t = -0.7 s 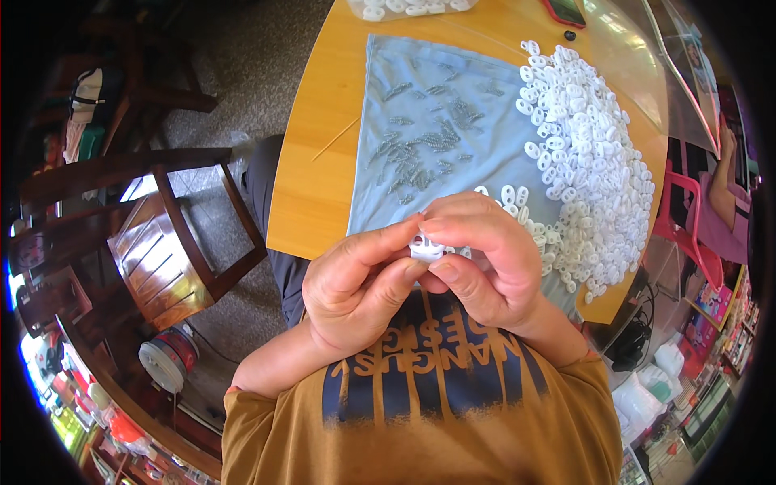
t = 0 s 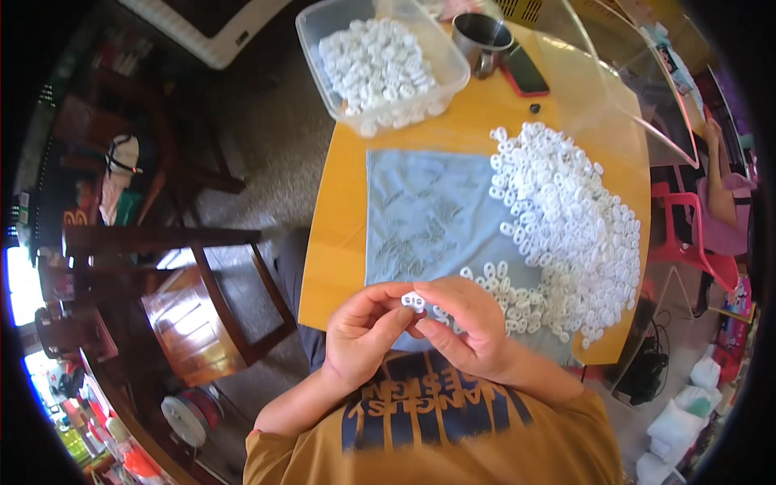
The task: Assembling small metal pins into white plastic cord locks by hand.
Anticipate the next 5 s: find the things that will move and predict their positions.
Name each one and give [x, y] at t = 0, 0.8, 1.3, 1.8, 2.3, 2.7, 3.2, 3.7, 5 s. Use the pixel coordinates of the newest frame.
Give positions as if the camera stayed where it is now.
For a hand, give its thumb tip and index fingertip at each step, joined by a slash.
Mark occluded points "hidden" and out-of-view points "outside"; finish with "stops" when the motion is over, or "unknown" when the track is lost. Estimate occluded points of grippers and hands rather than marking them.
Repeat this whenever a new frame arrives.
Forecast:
flat white plastic cord lock piece: hidden hidden hidden hidden hidden [413, 314] [405, 337] [407, 340] [401, 337]
left hand: [402, 309]/[406, 282] [364, 273]/[364, 250] [458, 282]/[474, 267] [517, 296]/[529, 288] [522, 311]/[528, 304] [415, 322]/[410, 315] [396, 345]/[396, 341] [401, 350]/[395, 346] [397, 345]/[402, 329]
right hand: [423, 323]/[418, 290] [397, 380]/[389, 374] [397, 393]/[405, 388] [404, 400]/[398, 397] [402, 405]/[398, 414] [427, 374]/[419, 363] [464, 245]/[466, 240] [465, 252]/[466, 248] [474, 243]/[478, 240]

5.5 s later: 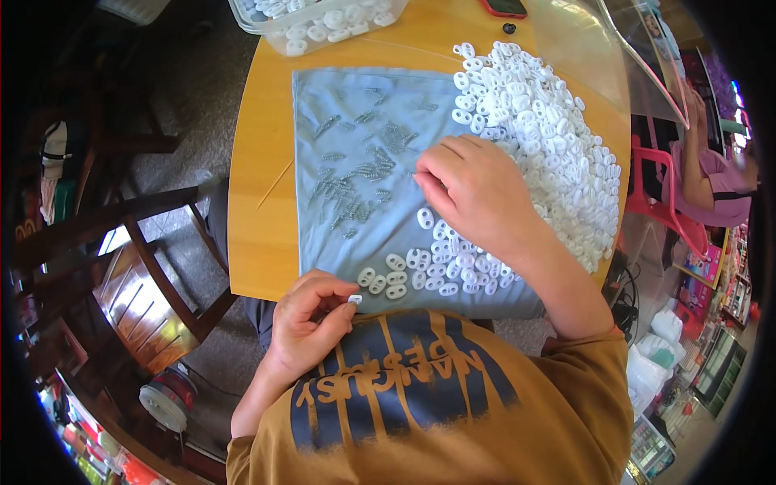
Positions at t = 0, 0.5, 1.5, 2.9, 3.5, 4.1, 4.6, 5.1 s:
small metal spring pin: hidden hidden hidden hidden hidden [373, 201] [367, 185] [364, 190]
right hand: [427, 179]/[436, 176] [430, 195]/[420, 170] [424, 225]/[421, 178] [389, 252]/[377, 177] [385, 178]/[389, 178] [386, 177]/[390, 176] [382, 179]/[389, 175] [375, 190]/[384, 183]

